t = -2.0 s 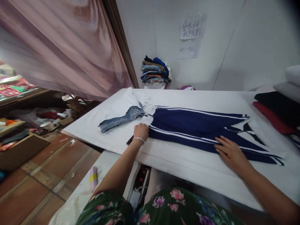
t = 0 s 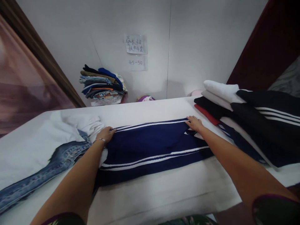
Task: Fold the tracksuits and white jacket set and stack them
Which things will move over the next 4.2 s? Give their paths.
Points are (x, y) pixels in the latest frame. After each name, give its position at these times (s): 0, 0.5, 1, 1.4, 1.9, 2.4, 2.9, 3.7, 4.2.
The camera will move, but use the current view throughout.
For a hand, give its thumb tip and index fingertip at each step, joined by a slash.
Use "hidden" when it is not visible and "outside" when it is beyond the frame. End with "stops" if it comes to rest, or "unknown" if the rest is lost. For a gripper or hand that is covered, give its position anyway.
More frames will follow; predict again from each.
navy and white tracksuit: (152, 145) (152, 147) (155, 144) (163, 143) (163, 144) (162, 145) (163, 145) (162, 143) (157, 141)
left hand: (116, 129)/(114, 131) (115, 130)/(111, 129) (110, 132)/(102, 132) (103, 147)/(99, 147) (99, 156)/(94, 158) (97, 151)/(95, 160) (103, 155)/(98, 157) (101, 151)/(99, 146) (135, 154)/(133, 144)
right hand: (186, 122)/(186, 118) (190, 121)/(190, 118) (178, 134)/(177, 127) (177, 149)/(173, 141) (178, 156)/(174, 146) (179, 156)/(174, 146) (178, 161)/(172, 152) (177, 158)/(171, 148) (188, 150)/(184, 143)

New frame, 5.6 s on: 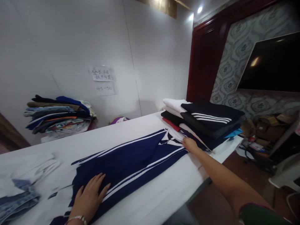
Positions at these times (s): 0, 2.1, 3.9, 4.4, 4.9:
navy and white tracksuit: (131, 162) hidden (156, 152) (156, 148) (163, 148)

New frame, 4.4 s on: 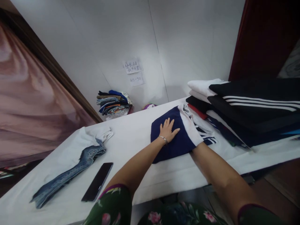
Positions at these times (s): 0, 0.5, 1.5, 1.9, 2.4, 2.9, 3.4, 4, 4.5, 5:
navy and white tracksuit: (173, 133) (183, 134) (184, 136) (183, 135) (161, 144) (164, 144) (161, 143) (159, 142) (160, 142) (157, 142)
left hand: (179, 129)/(174, 120) (195, 131)/(189, 125) (168, 126)/(164, 123) (166, 129)/(161, 129) (143, 138)/(138, 136) (153, 132)/(148, 129) (152, 131)/(148, 129) (148, 165)/(150, 151) (141, 165)/(150, 152) (152, 156)/(149, 144)

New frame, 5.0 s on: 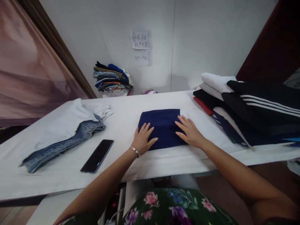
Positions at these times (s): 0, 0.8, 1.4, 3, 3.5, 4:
left hand: (155, 140)/(153, 129) (158, 140)/(156, 130) (144, 124)/(141, 124) (144, 126)/(141, 124) (144, 122)/(143, 125) (144, 125)/(145, 127)
right hand: (178, 133)/(175, 124) (172, 127)/(174, 120) (173, 125)/(174, 119) (177, 119)/(180, 114) unknown

